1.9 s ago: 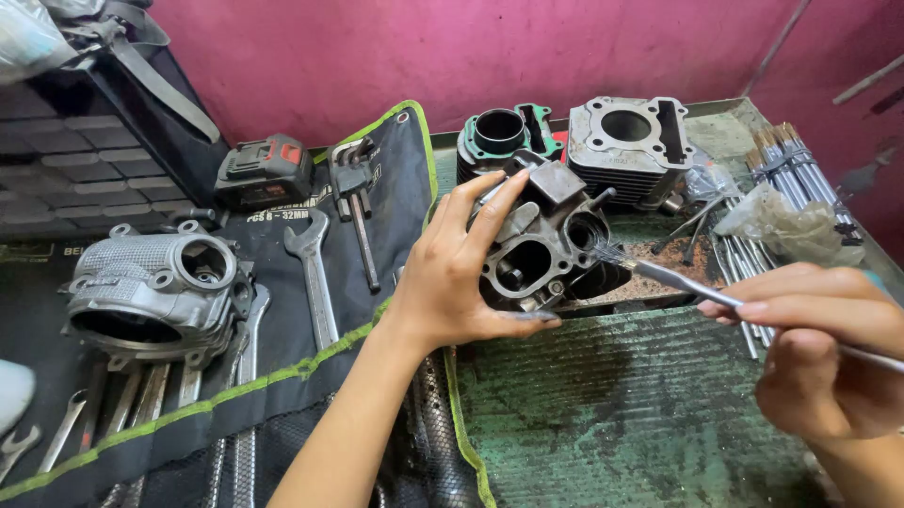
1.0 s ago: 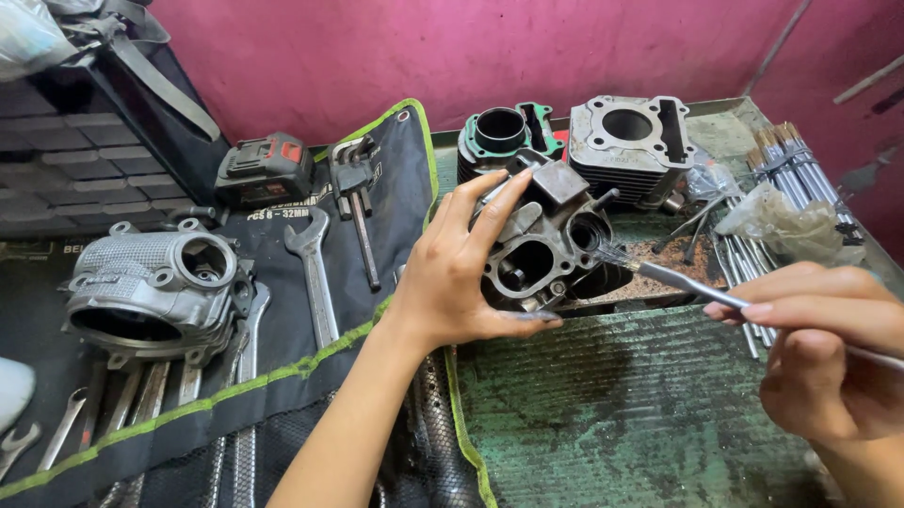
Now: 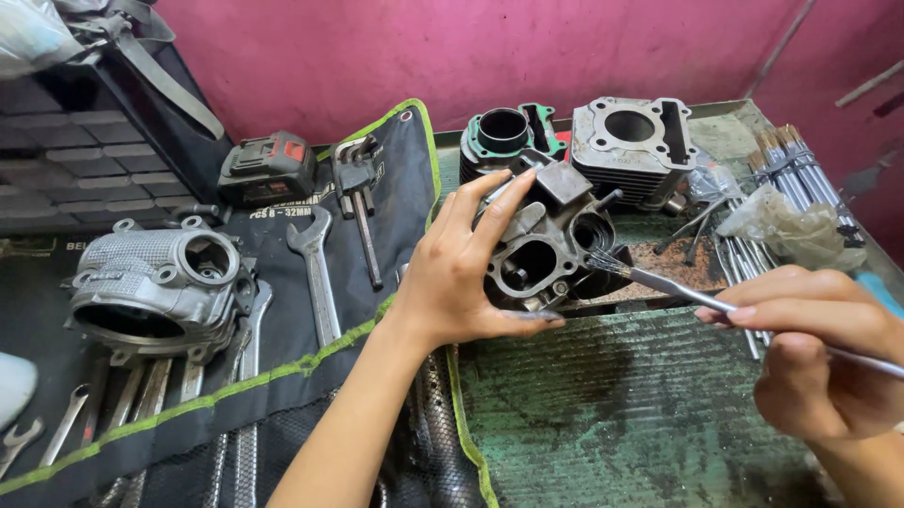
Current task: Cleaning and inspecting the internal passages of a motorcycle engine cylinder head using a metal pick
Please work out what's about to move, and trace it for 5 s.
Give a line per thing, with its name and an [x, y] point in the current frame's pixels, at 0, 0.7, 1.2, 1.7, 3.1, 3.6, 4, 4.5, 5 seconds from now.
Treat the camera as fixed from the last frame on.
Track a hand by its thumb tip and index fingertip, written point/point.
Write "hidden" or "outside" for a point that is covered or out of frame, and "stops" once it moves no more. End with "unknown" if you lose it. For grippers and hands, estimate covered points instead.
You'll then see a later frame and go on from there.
thin brush with silver handle: [743, 313] [770, 290] [739, 318] [709, 334] [757, 304] [762, 302] [734, 330] [748, 313] [768, 301]
left hand: [560, 322]/[526, 176] [562, 324]/[526, 177] [562, 322]/[525, 176] [563, 327]/[525, 176] [540, 308]/[503, 166] [548, 324]/[528, 180] stops
right hand: [799, 341]/[751, 318] [848, 308]/[789, 300] [811, 348]/[754, 337] [748, 351]/[710, 338] [823, 329]/[774, 313] [830, 316]/[776, 308] [790, 347]/[740, 329] [804, 319]/[756, 312] [818, 294]/[773, 300]

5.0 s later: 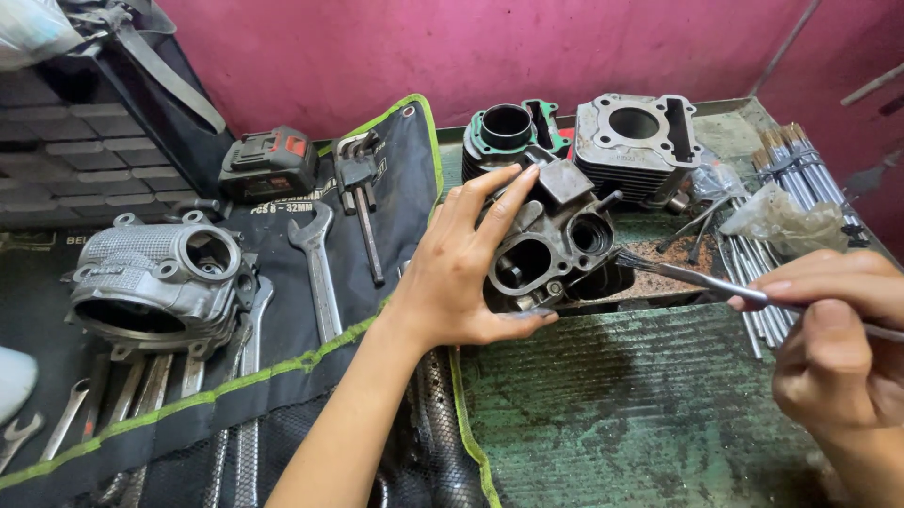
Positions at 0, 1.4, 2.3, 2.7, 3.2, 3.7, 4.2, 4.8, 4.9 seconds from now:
thin brush with silver handle: [773, 299] [759, 310] [702, 304] [696, 304] [661, 309] [693, 303] [681, 224] [652, 248] [645, 248]
left hand: [554, 316]/[530, 173] [540, 309]/[536, 173] [543, 311]/[540, 175] [557, 318]/[558, 179] [562, 317]/[561, 177] [561, 314]/[559, 176] [571, 310]/[551, 168] [561, 283]/[520, 158] [564, 282]/[516, 158]
right hand: [824, 292]/[777, 298] [818, 317]/[771, 306] [745, 342]/[717, 306] [727, 337]/[703, 298] [670, 342]/[658, 311] [711, 340]/[696, 301] [662, 220]/[646, 215] [630, 243]/[607, 227] [622, 245]/[606, 228]

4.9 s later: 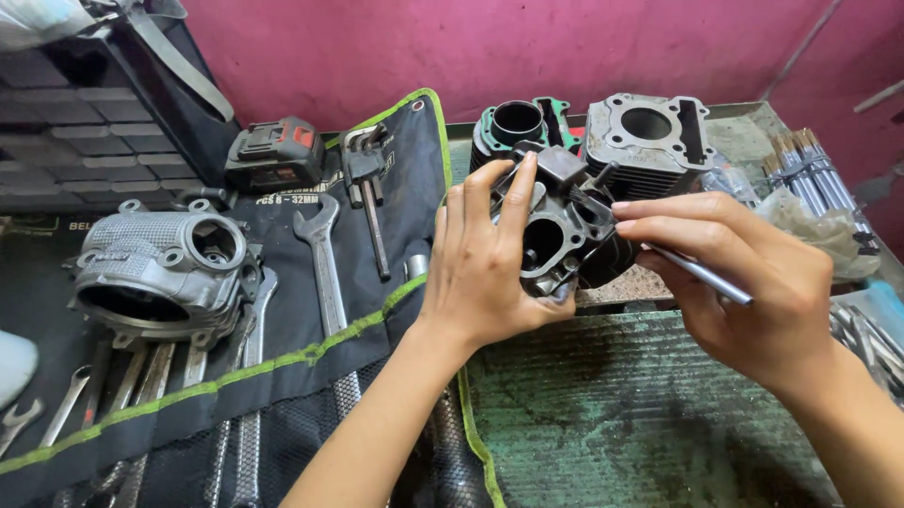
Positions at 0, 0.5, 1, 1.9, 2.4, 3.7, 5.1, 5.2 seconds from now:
dark metal cylinder head: [559, 227] [583, 234] [580, 238] [580, 239] [580, 238] [563, 242] stops
thin brush with silver handle: [664, 253] [723, 239] [718, 250] [741, 298] [736, 272] [761, 233] [783, 246] [779, 254]
left hand: [575, 284]/[531, 157] [590, 315]/[571, 174] [586, 317]/[574, 177] [591, 320]/[575, 178] [579, 322]/[578, 177] [542, 327]/[568, 184] [545, 322]/[564, 184] [549, 324]/[555, 180]
right hand: [639, 249]/[624, 231] [687, 233]/[688, 212] [685, 251]/[705, 222] [708, 290]/[733, 276] [712, 267]/[804, 245] [722, 229]/[752, 215] [781, 230]/[806, 242] [771, 235]/[786, 248]

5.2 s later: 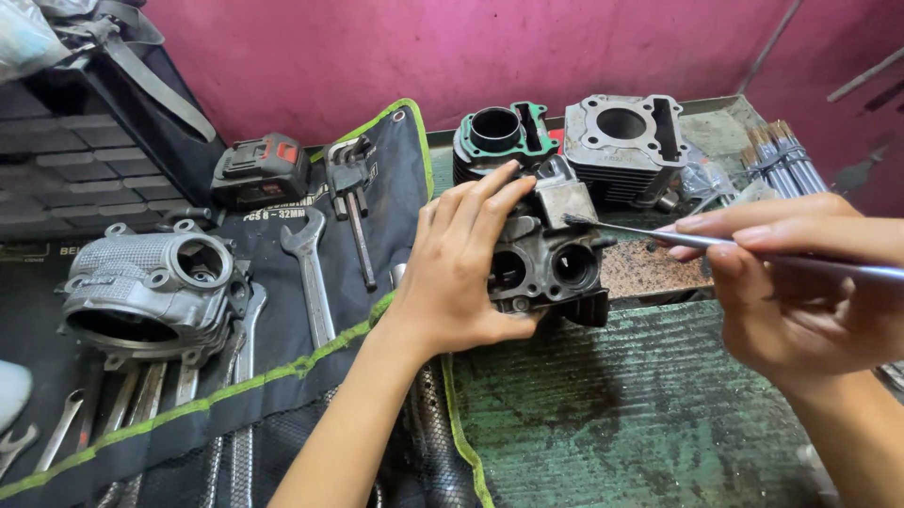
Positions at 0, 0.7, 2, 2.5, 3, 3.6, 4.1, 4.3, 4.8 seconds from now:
thin brush with silver handle: [737, 248] [690, 286] [618, 315] [582, 324] [639, 330] [582, 314] [600, 323] [609, 328] [623, 321]
right hand: [727, 230]/[744, 242] [667, 286]/[697, 275] [598, 324]/[606, 311] [565, 355]/[577, 332] [619, 335]/[636, 325] [579, 349]/[577, 324] [580, 335]/[585, 315] [589, 334]/[591, 323] [613, 331]/[616, 319]

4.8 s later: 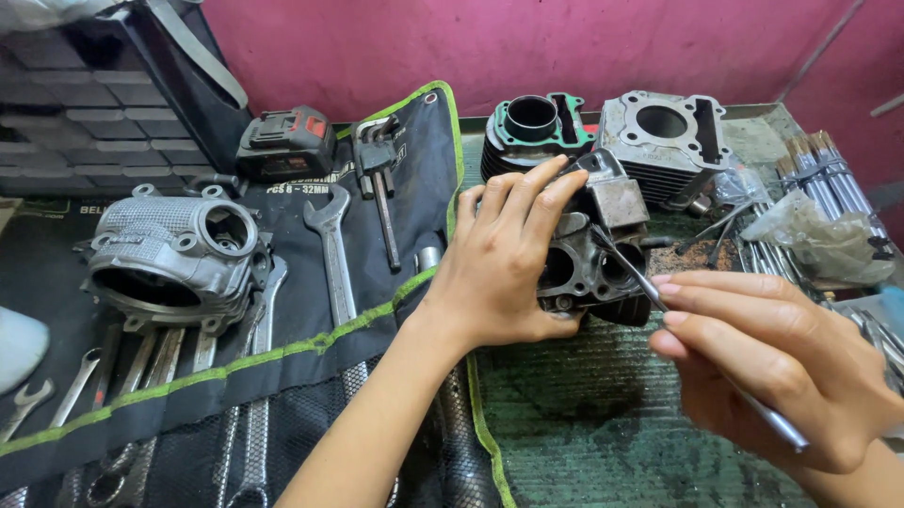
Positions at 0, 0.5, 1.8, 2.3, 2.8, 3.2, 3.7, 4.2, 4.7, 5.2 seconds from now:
dark metal cylinder head: [581, 237] [580, 239] [578, 239] [580, 239] [577, 239] [572, 245] [542, 225] [535, 232] [546, 240] [547, 241]
thin brush with silver handle: [679, 320] [722, 320] [717, 336] [735, 321] [709, 302] [806, 273] [802, 260] [767, 253] [767, 275] [736, 282]
left hand: [571, 319]/[579, 176] [571, 322]/[579, 178] [570, 320]/[580, 179] [569, 323]/[579, 180] [563, 323]/[578, 180] [546, 320]/[580, 181] [552, 306]/[536, 157] [527, 297]/[528, 162] [540, 306]/[555, 175] [543, 307]/[558, 175]
right hand: [668, 330]/[672, 318] [718, 321]/[713, 315] [705, 347]/[684, 332] [739, 329]/[715, 316] [701, 306]/[688, 297] [855, 277]/[814, 273] [817, 255]/[801, 244] [774, 249]/[763, 237] [777, 271]/[766, 266] [746, 285]/[725, 274]

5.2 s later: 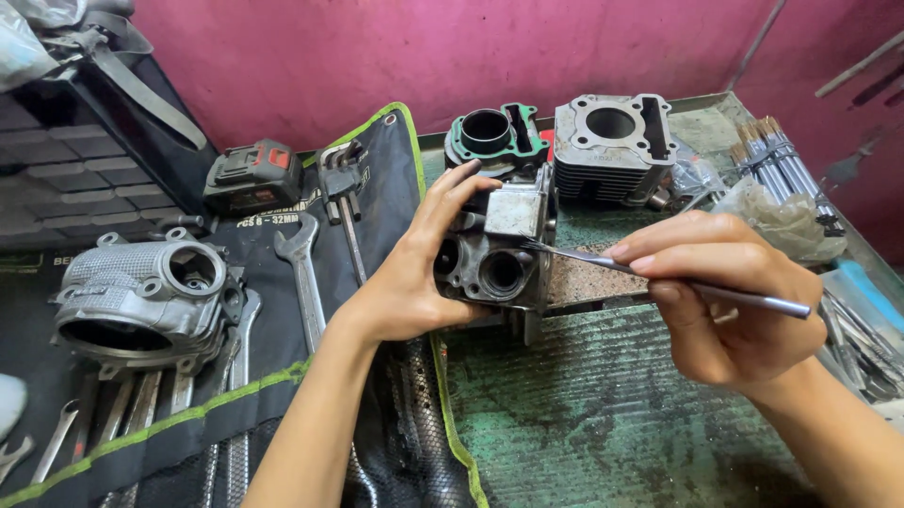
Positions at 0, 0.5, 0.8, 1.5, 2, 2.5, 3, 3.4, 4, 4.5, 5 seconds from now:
dark metal cylinder head: [496, 250] [496, 253] [495, 251] [501, 255] [517, 263] stops
thin brush with silver handle: [658, 277] [665, 283] [679, 279] [651, 297] [733, 293] [714, 287] [738, 290] [703, 296] [723, 295] [715, 293] [712, 313]
left hand: [500, 314]/[498, 186] [497, 312]/[498, 188] [499, 315]/[494, 187] [500, 315]/[500, 189] [504, 313]/[521, 200] stops
right hand: [666, 279]/[649, 269] [678, 292]/[660, 278] [685, 276]/[664, 271] [648, 299]/[632, 292] [710, 289]/[684, 288] [722, 287]/[698, 281] [725, 289]/[697, 284] [702, 299]/[683, 297] [724, 299]/[706, 290] [728, 299]/[708, 292] [697, 309]/[683, 307]

